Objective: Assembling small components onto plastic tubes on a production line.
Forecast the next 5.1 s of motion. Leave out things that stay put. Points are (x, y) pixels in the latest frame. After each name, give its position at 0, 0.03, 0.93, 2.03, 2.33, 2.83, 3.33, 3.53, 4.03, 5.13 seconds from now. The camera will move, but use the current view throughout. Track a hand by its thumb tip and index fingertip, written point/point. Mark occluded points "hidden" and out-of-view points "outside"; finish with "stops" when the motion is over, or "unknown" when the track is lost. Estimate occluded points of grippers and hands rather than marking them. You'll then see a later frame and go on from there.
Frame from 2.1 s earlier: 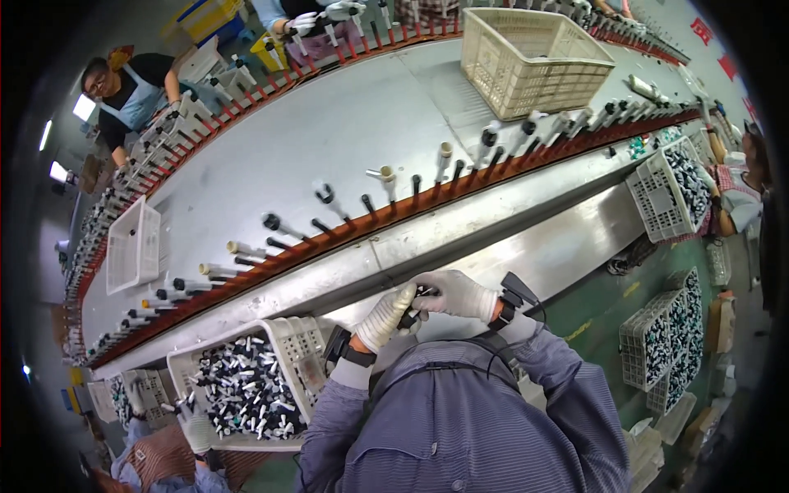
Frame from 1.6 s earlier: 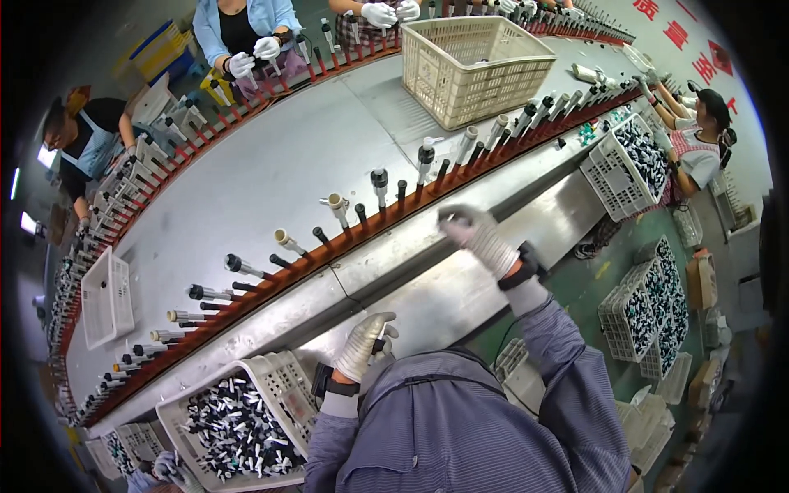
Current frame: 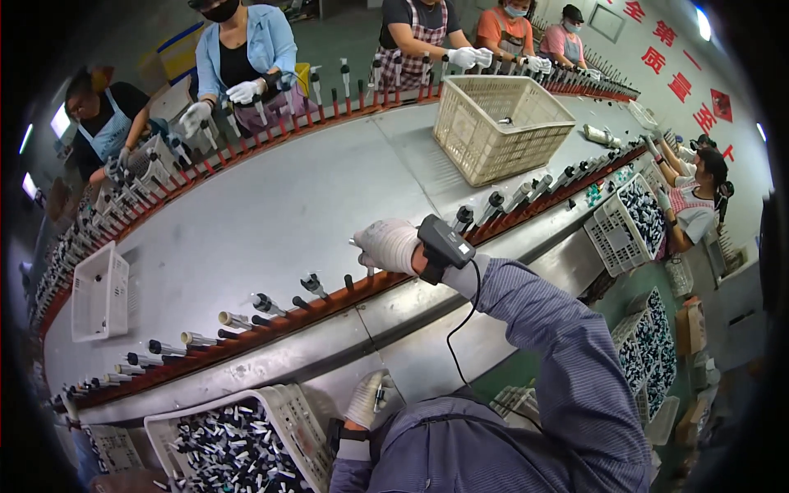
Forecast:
black and white pump head: (359, 242) (348, 241) (203, 451) (203, 451) (203, 451) (203, 451) (203, 451) (203, 451) hidden hidden
black and white pump head: (380, 396) (377, 393) (274, 437) (191, 395) (286, 432) (418, 411) (422, 412) (389, 421) (220, 395) (118, 376)
left hand: (378, 373)/(386, 373) (376, 373)/(384, 373) (284, 380)/(277, 368) (197, 359)/(183, 355) (240, 382)/(246, 375) (371, 376)/(362, 357) (405, 409)/(404, 386) (362, 393)/(357, 385) (182, 327)/(192, 324) (130, 352)/(137, 354)
right hand: (366, 258)/(371, 249) (360, 260)/(365, 252) (331, 379)/(326, 342) (394, 410)/(390, 396) (399, 402)/(395, 390) (403, 400)/(395, 385) (411, 404)/(415, 396) (404, 406)/(402, 394) (406, 413)/(403, 404) (349, 414)/(350, 406)

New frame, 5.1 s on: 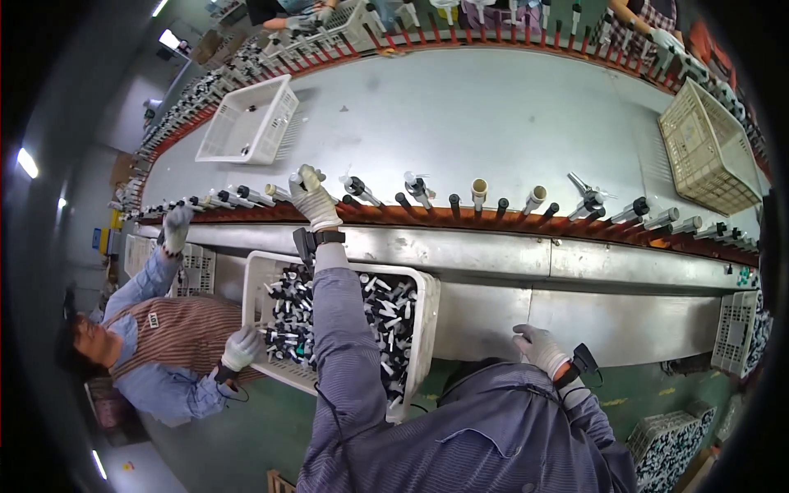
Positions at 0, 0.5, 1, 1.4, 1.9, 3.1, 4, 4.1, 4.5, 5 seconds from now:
black and white pump head: (298, 181) (261, 235) (261, 235) hidden hidden hidden hidden hidden hidden hidden
black and white pump head: hidden hidden hidden hidden hidden (585, 455) (684, 366) (688, 353) (741, 278) (702, 229)
left hand: (304, 168)/(309, 173) (323, 273)/(315, 263) (374, 329)/(356, 317) (375, 334)/(371, 329) (386, 330)/(378, 326) (530, 399)/(524, 376) (642, 356)/(645, 340) (653, 344)/(652, 336) (709, 238)/(702, 233) (657, 193)/(652, 194)
right hand: (515, 338)/(516, 330) (518, 359)/(518, 348) (534, 363)/(534, 352) (549, 361)/(547, 352) (561, 365)/(559, 357) (601, 381)/(588, 369) (661, 358)/(656, 348) (664, 355)/(658, 345) (643, 359)/(635, 353) (631, 352)/(624, 348)

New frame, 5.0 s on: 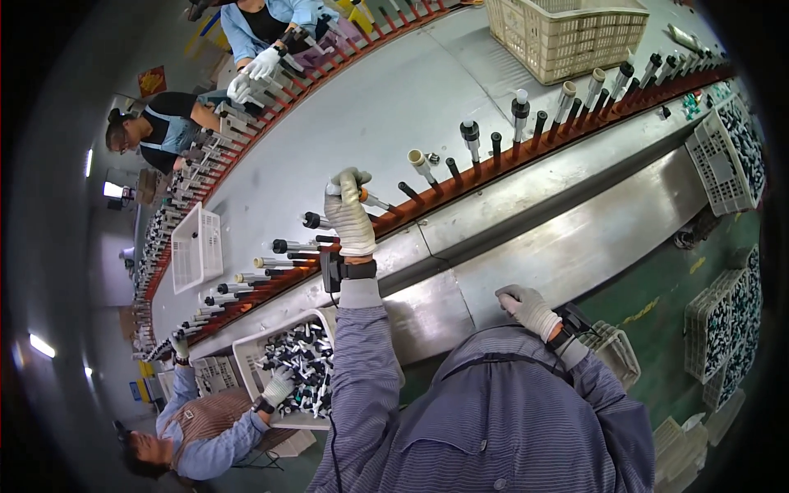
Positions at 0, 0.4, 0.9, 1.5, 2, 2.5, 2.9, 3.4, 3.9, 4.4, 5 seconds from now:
black and white pump head: (334, 190) (289, 213) (249, 233) (215, 281) (199, 288) (191, 312) (190, 330) (190, 330) hidden hidden hidden
black and white pump head: hidden hidden hidden hidden hidden hidden hidden hidden hidden (302, 346) (290, 333)
left hand: (344, 175)/(353, 174) (309, 200)/(317, 201) (269, 227)/(275, 225) (232, 265)/(239, 265) (212, 276)/(222, 278) (203, 296)/(205, 299) (268, 354)/(262, 350) (321, 364)/(302, 357) (315, 351)/(309, 343) (310, 338)/(306, 340) (279, 332)/(284, 316)
right hand: (503, 299)/(501, 296) (480, 295)/(481, 294) (442, 296)/(445, 294) (430, 314)/(434, 313) (414, 325)/(421, 324) (399, 336)/(406, 334) (409, 345)/(416, 341) (444, 347)/(448, 343) (459, 334)/(463, 330) (472, 321)/(474, 319) (469, 323)/(472, 319)

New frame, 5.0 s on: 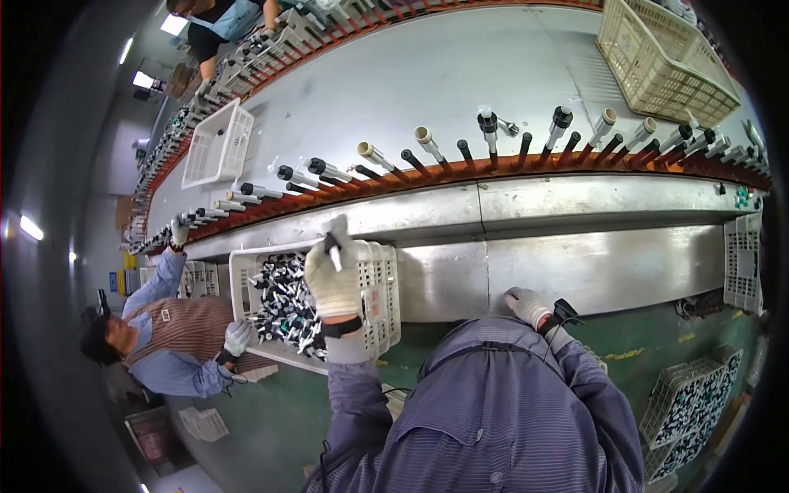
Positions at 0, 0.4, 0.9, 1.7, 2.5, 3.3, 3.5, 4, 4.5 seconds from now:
black and white pump head: (333, 249) (407, 221) (499, 138) (471, 74) (357, 113) (282, 148) hidden hidden hidden
left hand: (321, 245)/(331, 228) (390, 203)/(403, 198) (535, 138)/(530, 143) (487, 69)/(487, 78) (363, 102)/(382, 115) (284, 138)/(297, 147) (271, 153)/(279, 160) (281, 189)/(271, 189) (349, 272)/(342, 269)
right hand: (507, 298)/(508, 296) (515, 294)/(516, 293) (529, 295)/(527, 294) (540, 294)/(538, 295) (515, 284)/(517, 285) (480, 279)/(483, 280) (484, 274)/(487, 276) (518, 285)/(519, 287) (527, 290)/(528, 290)

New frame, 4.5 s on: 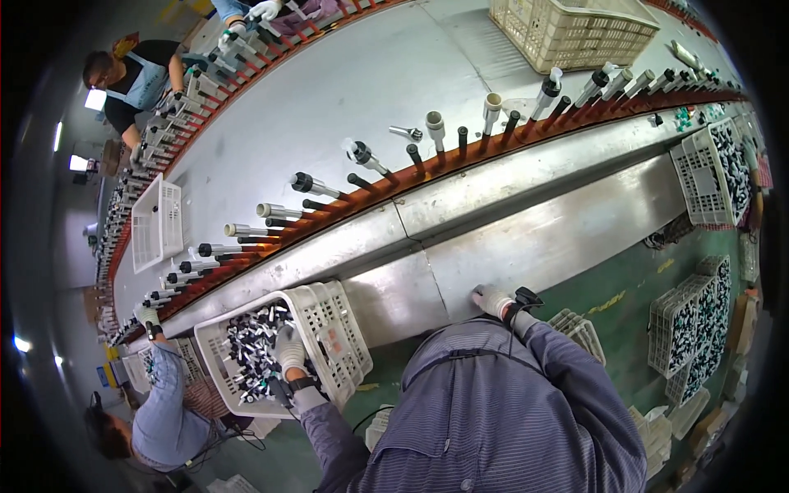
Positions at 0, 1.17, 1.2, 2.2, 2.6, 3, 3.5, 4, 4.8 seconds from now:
black and white pump head: hidden hidden hidden hidden (309, 398) outside (556, 463) (700, 134) (546, 26)
left hand: (292, 328)/(286, 326) (313, 351)/(298, 341) (313, 352)/(298, 341) (278, 352)/(268, 350) (291, 337)/(289, 318) (297, 313)/(289, 288) (412, 202)/(408, 209) (487, 87)/(473, 93) (349, 130)/(350, 125)
right hand: (473, 295)/(475, 294) (485, 300)/(487, 299) (486, 300)/(488, 299) (498, 297)/(498, 296) (488, 298)/(489, 296) (485, 307)/(487, 304) unknown

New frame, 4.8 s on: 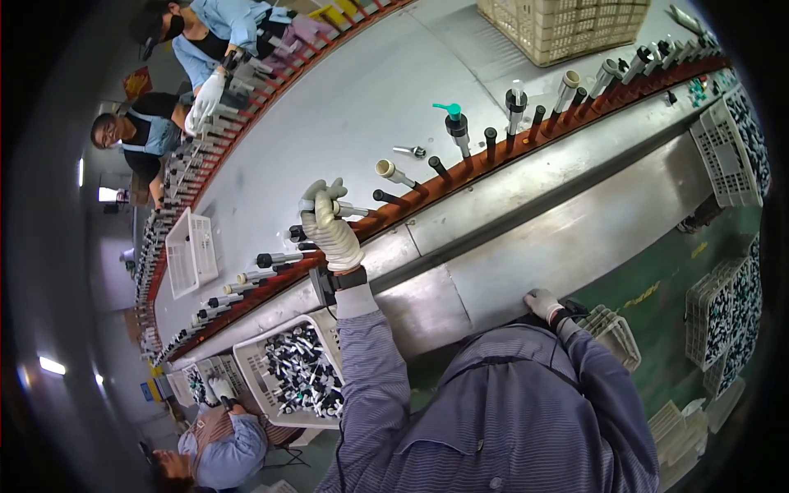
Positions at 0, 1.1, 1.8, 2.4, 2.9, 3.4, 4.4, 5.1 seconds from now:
black and white pump head: (308, 205) (196, 247) (181, 388) (181, 388) (181, 388) hidden hidden hidden
black and white pump head: hidden hidden hidden hidden hidden (297, 352) (411, 310) (402, 269)
left hand: (320, 193)/(323, 185) (239, 252)/(246, 246) (258, 340)/(250, 335) (308, 367)/(299, 363) (289, 368)/(285, 366) (291, 356)/(293, 341) (406, 324)/(386, 288) (433, 261)/(426, 248)
right hand: (524, 297)/(527, 295) (480, 294)/(482, 300) (489, 310)/(490, 318) (486, 318)/(487, 323) (487, 317)/(488, 324) (469, 316)/(473, 316) (438, 300)/(425, 292) (451, 289)/(442, 289)

